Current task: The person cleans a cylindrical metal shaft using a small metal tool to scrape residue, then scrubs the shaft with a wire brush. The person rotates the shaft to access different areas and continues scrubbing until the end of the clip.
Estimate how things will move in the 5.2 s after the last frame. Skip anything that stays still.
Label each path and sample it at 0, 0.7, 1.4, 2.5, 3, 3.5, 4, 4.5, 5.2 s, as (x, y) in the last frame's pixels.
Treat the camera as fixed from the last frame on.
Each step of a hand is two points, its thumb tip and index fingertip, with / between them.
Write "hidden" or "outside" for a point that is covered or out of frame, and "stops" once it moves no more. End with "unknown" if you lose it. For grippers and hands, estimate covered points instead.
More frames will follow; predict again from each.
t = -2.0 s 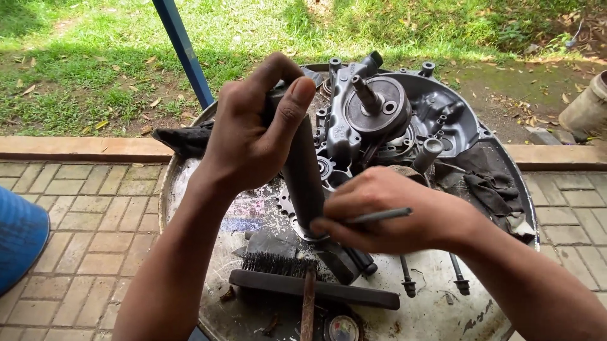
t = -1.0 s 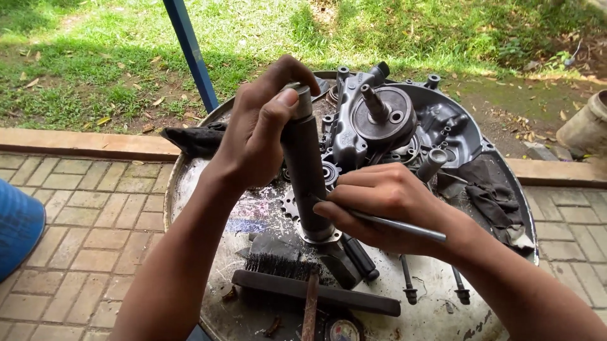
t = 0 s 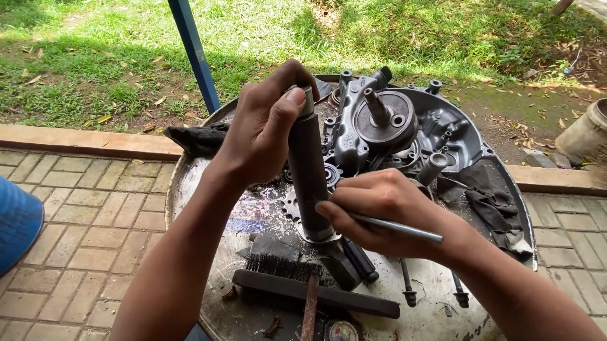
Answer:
dark cylindrical metal shaft: (308, 175) (308, 176) (311, 178) (316, 184) (314, 183) (316, 185) (318, 190) (314, 181) (309, 173)
thin metal scraping tool: (387, 225) (396, 223) (385, 227) (426, 240) (413, 250) (403, 263) (412, 271) (395, 260) (395, 234)
left hand: (300, 94)/(312, 103) (300, 99)/(314, 105) (304, 109)/(317, 113) (326, 118)/(339, 113) (323, 107)/(338, 100) (330, 116)/(341, 108) (340, 125)/(345, 113) (328, 104)/(329, 102) (321, 94)/(317, 97)
right hand: (324, 206)/(358, 220) (327, 211)/(364, 222) (318, 220)/(350, 224) (339, 210)/(347, 205) (328, 210)/(346, 208) (320, 220)/(334, 211) (329, 225)/(342, 221) (326, 228)/(353, 231) (320, 211)/(328, 203)

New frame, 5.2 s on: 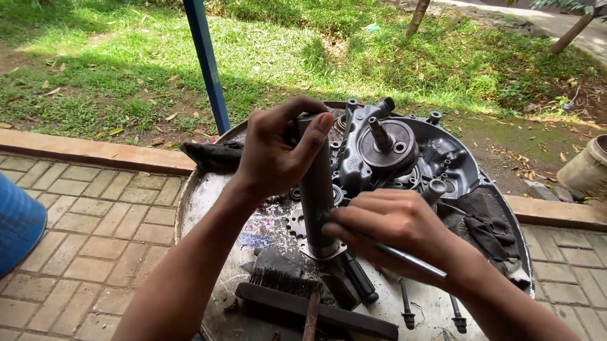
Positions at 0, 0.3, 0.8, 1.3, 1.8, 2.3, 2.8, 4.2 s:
thin metal scraping tool: (396, 254) (387, 238) (393, 241) (403, 236) (393, 244) (401, 253) (410, 242) (405, 249)
right hand: (327, 229)/(334, 222) (335, 238)/(368, 241) (326, 234)/(336, 228) (333, 220)/(350, 222) (331, 241)/(355, 242) (329, 224)/(337, 215) (333, 224)/(342, 215) (327, 224)/(341, 221)

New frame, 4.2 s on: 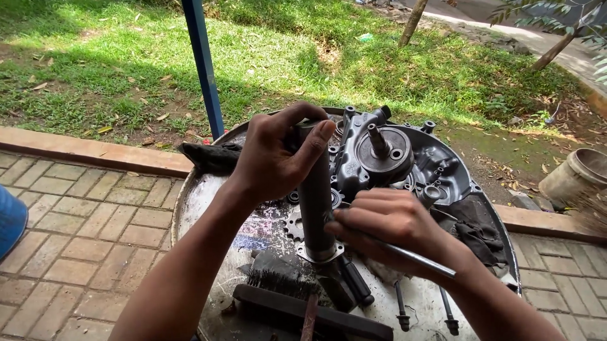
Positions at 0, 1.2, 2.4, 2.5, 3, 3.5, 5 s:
dark cylindrical metal shaft: (316, 197) (314, 201) (308, 207) (307, 206) (306, 199) (303, 192) (313, 214)
thin metal scraping tool: (403, 253) (387, 254) (369, 272) stops
black wire brush: (313, 312) (313, 312) (313, 312) (313, 312) (304, 310) (326, 257) (335, 260)
left hand: (333, 129)/(329, 130) (331, 131)/(330, 129) (320, 127)/(322, 145) (316, 122)/(318, 141) (308, 113)/(305, 135) (290, 112)/(308, 133) (320, 168)/(322, 168)
right hand: (328, 228)/(341, 225) (327, 256)/(344, 254) (333, 217)/(324, 203) (336, 209)/(325, 196) (330, 337)/(354, 311) (353, 257)/(342, 236) (360, 204)/(377, 233)

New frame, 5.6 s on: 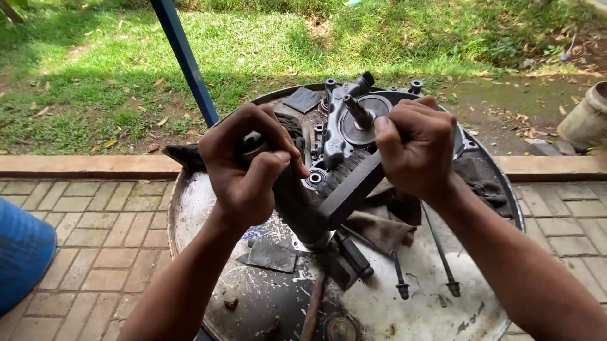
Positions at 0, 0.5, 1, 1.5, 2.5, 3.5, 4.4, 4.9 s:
dark cylindrical metal shaft: (294, 204) (293, 200) (292, 202) (292, 200) (289, 200) (289, 205) (292, 219) (294, 224)
black wire brush: (356, 187) (325, 236) (338, 222) (343, 214) (355, 204) (333, 227) (333, 240) (341, 234)
left hand: (284, 153)/(287, 153) (282, 152)/(284, 149) (281, 158)/(285, 151) (283, 156)/(288, 152) (280, 158)/(283, 152) (281, 169)/(281, 166) (285, 189)/(285, 185) (288, 202)/(291, 197)
right hand: (384, 119)/(406, 152) (337, 175)/(356, 199) (347, 163)/(362, 189) (355, 161)/(369, 185) (370, 143)/(388, 171) (351, 177)/(351, 194) (345, 203)/(351, 206) (352, 185)/(356, 194)

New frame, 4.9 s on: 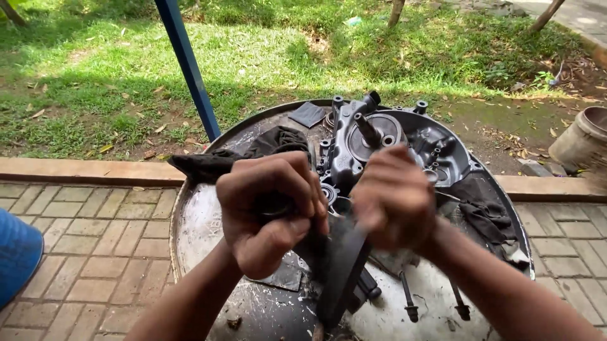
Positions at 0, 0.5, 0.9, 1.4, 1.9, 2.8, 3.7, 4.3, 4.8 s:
dark cylindrical metal shaft: (311, 246) (313, 249) (312, 245) (310, 246) (315, 247) (315, 255) (307, 243) (311, 234) (314, 239)
black wire brush: (350, 254) (357, 249) (347, 263) (334, 286) (362, 240) (344, 264) (344, 253) (347, 253) (339, 289)
left hand: (305, 223)/(308, 218) (305, 227)/(308, 221) (307, 220)/(307, 220) (306, 218)/(300, 221) (309, 227)/(303, 228) (308, 233)/(308, 232) (304, 219)/(301, 218) (298, 214)/(298, 211) (301, 222)/(301, 220)
right hand: (363, 205)/(365, 214) (379, 187)/(373, 208) (373, 217)/(358, 220) (346, 226)/(353, 233) (382, 175)/(392, 203) (372, 192)/(367, 217) (370, 192)/(362, 209) (374, 208)/(364, 209) (340, 226)/(353, 241)

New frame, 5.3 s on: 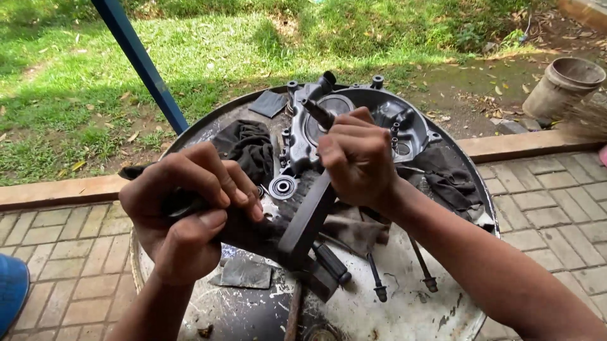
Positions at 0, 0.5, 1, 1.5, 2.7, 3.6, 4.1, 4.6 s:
dark cylindrical metal shaft: (247, 232) (241, 237) (239, 248) (244, 248) (254, 246) (246, 242) (256, 259) (245, 247)
black wire brush: (313, 208) (296, 251) (291, 284) (314, 224) (313, 229) (296, 295) (323, 231) (311, 257)
left hand: (223, 210)/(224, 206) (223, 217)/(228, 213) (224, 229)/(227, 227) (229, 227)/(230, 224) (235, 254)/(238, 245) (218, 253)/(228, 240) (225, 276)/(232, 267) (211, 254)/(220, 248)
right hand: (325, 143)/(345, 175) (315, 186)/(318, 202) (293, 220)/(307, 233) (330, 163)/(337, 185) (335, 163)/(345, 187) (281, 238)/(313, 238) (313, 175)/(337, 190) (302, 196)/(327, 208)

